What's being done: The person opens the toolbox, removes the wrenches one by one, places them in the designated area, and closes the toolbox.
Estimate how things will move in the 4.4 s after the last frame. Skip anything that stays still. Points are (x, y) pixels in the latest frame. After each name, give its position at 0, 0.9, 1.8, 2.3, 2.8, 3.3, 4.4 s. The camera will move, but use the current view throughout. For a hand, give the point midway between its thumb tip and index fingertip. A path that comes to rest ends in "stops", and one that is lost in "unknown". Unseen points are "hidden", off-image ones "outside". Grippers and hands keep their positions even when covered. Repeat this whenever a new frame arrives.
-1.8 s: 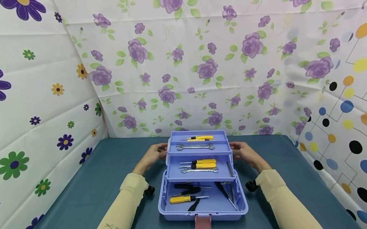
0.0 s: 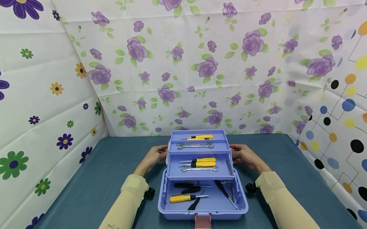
left hand: (167, 148) (166, 148) (161, 158) (162, 163) (163, 164) (164, 166) (165, 170)
right hand: (225, 147) (225, 148) (226, 147) (228, 141) (228, 136) (225, 131) (212, 127)

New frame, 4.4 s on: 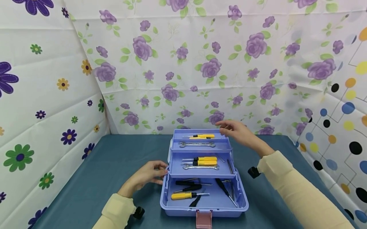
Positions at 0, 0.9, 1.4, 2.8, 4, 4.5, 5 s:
right hand: (214, 127) (203, 135) (197, 138) (192, 143) stops

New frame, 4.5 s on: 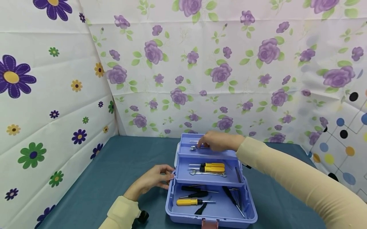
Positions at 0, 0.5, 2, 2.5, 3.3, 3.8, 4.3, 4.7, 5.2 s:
larger silver wrench: (205, 148) (206, 147) (231, 141) (239, 140) (254, 138) (266, 136) (273, 138) (276, 142) (275, 149)
right hand: (200, 146) (200, 146) (221, 139) (228, 138) (243, 135) (255, 133) (263, 135) (264, 139) (264, 147)

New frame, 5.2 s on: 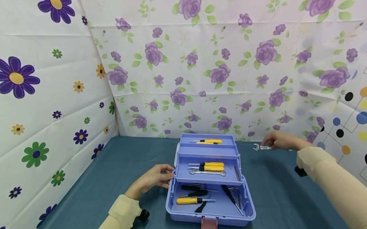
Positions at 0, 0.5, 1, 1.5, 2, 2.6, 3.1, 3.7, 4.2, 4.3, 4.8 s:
larger silver wrench: (274, 148) (273, 156) (272, 162) (273, 165) stops
right hand: (262, 146) (262, 154) (261, 159) (263, 162) (263, 162) (264, 162) (262, 158) (257, 151) (254, 150) (254, 149) (249, 143)

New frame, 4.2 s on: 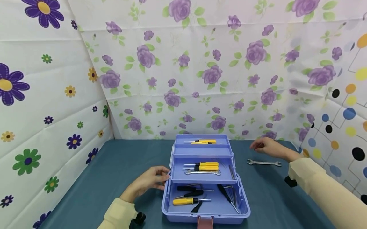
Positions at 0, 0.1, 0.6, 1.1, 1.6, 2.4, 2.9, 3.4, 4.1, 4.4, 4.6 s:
right hand: (248, 148) (248, 147) (243, 142) (235, 137) (228, 138) (214, 148) (209, 153) (204, 156) (201, 166) (200, 168) (200, 170)

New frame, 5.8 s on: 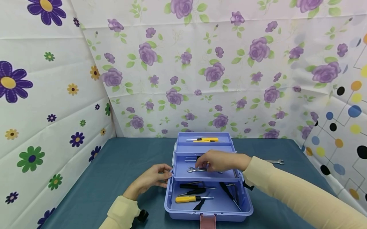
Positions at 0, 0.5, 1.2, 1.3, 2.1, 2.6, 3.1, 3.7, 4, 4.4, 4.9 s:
smaller silver wrench: (205, 170) (205, 170) (205, 170) (205, 170) (204, 168) (204, 167) (205, 167) (208, 159) (213, 153) (221, 146) (231, 139)
right hand: (199, 168) (197, 168) (197, 170) (197, 170) (198, 168) (198, 166) (198, 165) (201, 158) (207, 153) (215, 145) (224, 139)

